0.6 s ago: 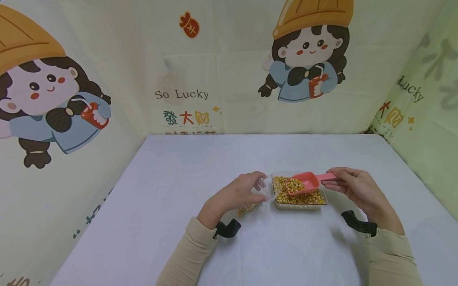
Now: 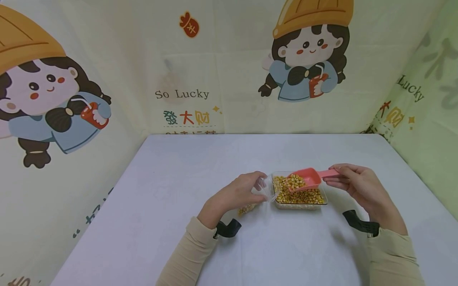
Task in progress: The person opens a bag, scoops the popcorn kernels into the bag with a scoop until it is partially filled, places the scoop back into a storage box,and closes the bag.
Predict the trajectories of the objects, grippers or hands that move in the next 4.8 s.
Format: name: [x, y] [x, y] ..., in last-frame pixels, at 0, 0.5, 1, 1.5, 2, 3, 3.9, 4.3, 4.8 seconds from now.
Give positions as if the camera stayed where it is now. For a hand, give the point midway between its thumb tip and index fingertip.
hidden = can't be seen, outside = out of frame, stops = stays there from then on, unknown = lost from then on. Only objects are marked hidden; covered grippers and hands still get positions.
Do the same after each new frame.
pink plastic scoop: [310, 178] [306, 176] [298, 176] [292, 177] [291, 177] [290, 176] [290, 175] [288, 176] [292, 173]
right hand: [335, 168] [331, 166] [322, 165] [316, 166] [314, 166] [314, 165] [313, 163] [312, 164] [317, 162]

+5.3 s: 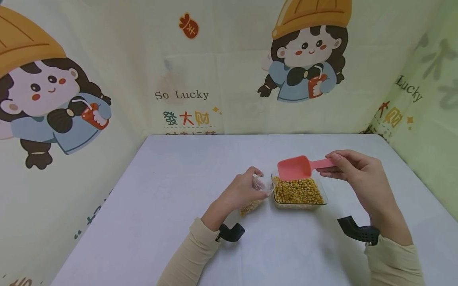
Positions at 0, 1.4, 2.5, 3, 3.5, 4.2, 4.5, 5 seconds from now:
pink plastic scoop: [302, 168] [313, 165] [315, 167] [316, 168] [317, 170] [319, 174] stops
right hand: [331, 158] [342, 158] [343, 158] [344, 159] [344, 160] [342, 163] [340, 164] [337, 165]

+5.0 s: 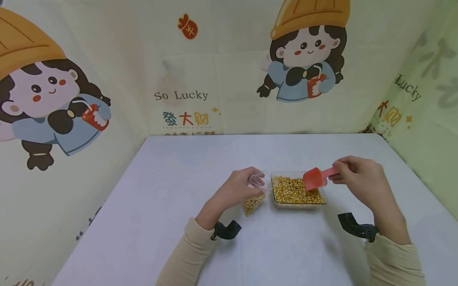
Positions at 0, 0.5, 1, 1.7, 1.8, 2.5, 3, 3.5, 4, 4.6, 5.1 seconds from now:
pink plastic scoop: [318, 177] [315, 179] [312, 181] [310, 182] [309, 182] [308, 184] stops
right hand: [336, 165] [332, 166] [327, 168] [328, 169] [328, 170] [326, 171] stops

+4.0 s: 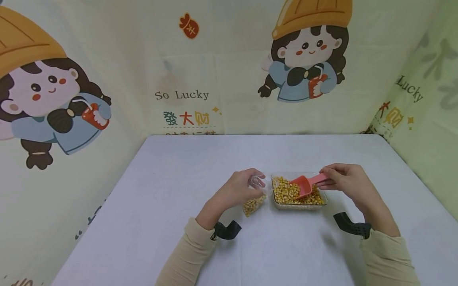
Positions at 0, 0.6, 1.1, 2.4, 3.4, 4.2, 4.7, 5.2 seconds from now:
pink plastic scoop: [306, 185] [305, 186] [306, 185] [309, 183] [307, 179] [306, 173] [300, 174] [298, 175]
right hand: [324, 171] [323, 171] [325, 170] [330, 170] [332, 169] [333, 162] [325, 163] [323, 162]

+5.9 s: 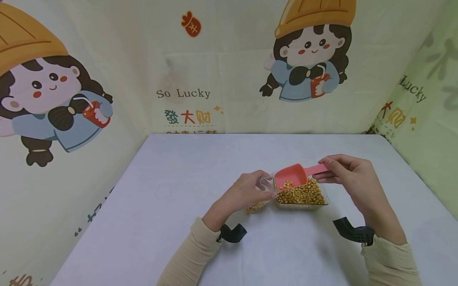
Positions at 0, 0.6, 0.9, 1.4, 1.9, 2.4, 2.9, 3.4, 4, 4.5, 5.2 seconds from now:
pink plastic scoop: [298, 175] [295, 177] [294, 178] [297, 178] [309, 172] [318, 171] [321, 175] [328, 180] [326, 183] [321, 186] [315, 188]
right hand: [324, 162] [320, 163] [318, 165] [323, 165] [338, 160] [348, 159] [349, 161] [349, 166] [341, 170] [337, 172] [330, 174]

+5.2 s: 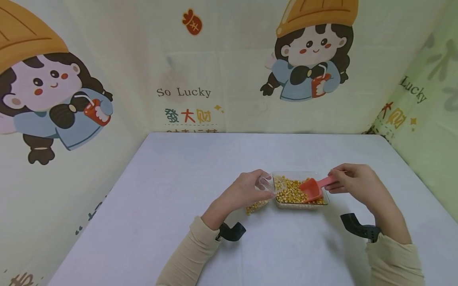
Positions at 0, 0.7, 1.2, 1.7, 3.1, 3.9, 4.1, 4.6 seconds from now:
pink plastic scoop: [315, 188] [312, 187] [309, 185] [307, 184] [310, 181] [310, 181] [311, 179] [313, 173]
right hand: [330, 174] [331, 173] [328, 172] [326, 171] [334, 170] [333, 172] [334, 170] [338, 166]

